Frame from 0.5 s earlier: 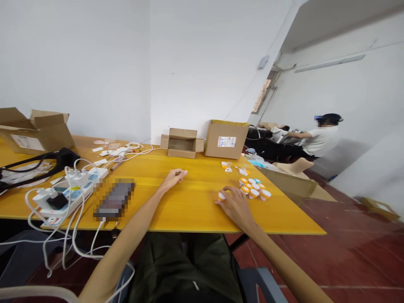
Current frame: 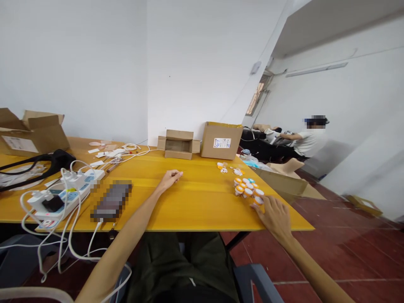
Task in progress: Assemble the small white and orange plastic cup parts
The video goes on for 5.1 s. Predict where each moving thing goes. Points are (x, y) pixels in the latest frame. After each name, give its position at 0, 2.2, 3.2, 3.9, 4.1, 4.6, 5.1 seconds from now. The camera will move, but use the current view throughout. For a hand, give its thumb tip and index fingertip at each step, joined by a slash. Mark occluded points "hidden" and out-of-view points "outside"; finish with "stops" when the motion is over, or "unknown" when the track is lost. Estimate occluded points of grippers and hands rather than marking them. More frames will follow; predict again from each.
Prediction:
bunch of small white plastic parts: (223, 168) hidden (216, 164) (209, 167) (205, 168) (184, 172) (181, 173)
left hand: (185, 173)/(180, 179) (176, 167)/(175, 174) (177, 167)/(175, 174) (177, 169)/(175, 175) (177, 169)/(175, 175) (174, 172)/(175, 173) (176, 177)/(180, 174)
right hand: (252, 202)/(255, 195) (215, 160)/(224, 160) (212, 162)/(215, 160) (205, 168)/(207, 166) (200, 170)/(202, 168) (180, 174)/(181, 170) (177, 172)/(177, 167)

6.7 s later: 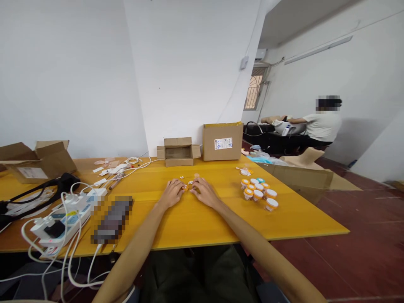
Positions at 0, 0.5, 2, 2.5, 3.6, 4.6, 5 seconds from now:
orange plastic ring part: (185, 189) (185, 188) (183, 189) (180, 182) (181, 184) (185, 194) (186, 195)
left hand: (183, 190)/(186, 189) (182, 190)/(185, 183) (184, 191)/(185, 189) (180, 182)/(181, 182) (185, 186)/(182, 185) (190, 198)/(187, 196) (190, 198)/(188, 195)
right hand: (190, 190)/(190, 191) (194, 184)/(192, 185) (198, 186)/(195, 186) (186, 193)/(185, 194) (191, 194)/(188, 194) stops

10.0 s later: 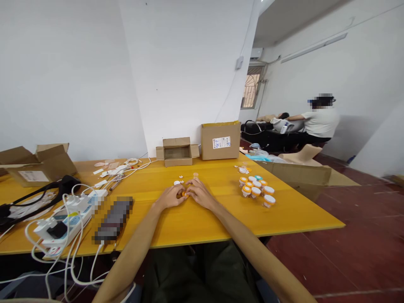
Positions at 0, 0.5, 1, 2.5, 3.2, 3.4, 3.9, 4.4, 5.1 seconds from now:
right hand: (186, 193)/(185, 196) (186, 193)/(185, 196) (193, 186)/(189, 187) (193, 189)/(191, 193) (191, 190)/(189, 193) (190, 189)/(188, 192) stops

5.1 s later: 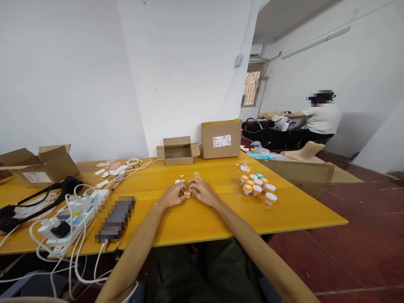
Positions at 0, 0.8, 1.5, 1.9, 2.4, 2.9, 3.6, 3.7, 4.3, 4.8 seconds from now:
right hand: (189, 190)/(187, 193) (199, 182)/(197, 185) (198, 184)/(197, 187) (199, 184)/(197, 186) (199, 184)/(197, 186) (196, 186)/(194, 188) (196, 188)/(195, 189) (196, 188)/(195, 189) (197, 187)/(195, 189) (198, 190)/(194, 192)

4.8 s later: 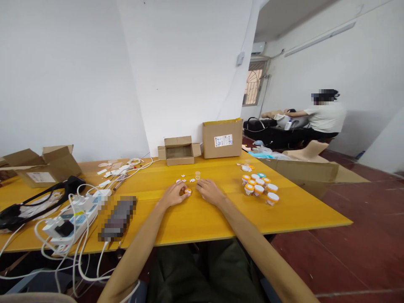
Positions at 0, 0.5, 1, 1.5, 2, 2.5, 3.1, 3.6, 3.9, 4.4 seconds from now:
right hand: (199, 190)/(195, 191) (198, 190)/(195, 191) (191, 188)/(190, 192) (189, 189)/(187, 193) (191, 191)/(185, 193) (192, 191)/(185, 192) (191, 190)/(185, 192) (195, 190)/(189, 188) (190, 195)/(187, 187) (187, 196)/(186, 189)

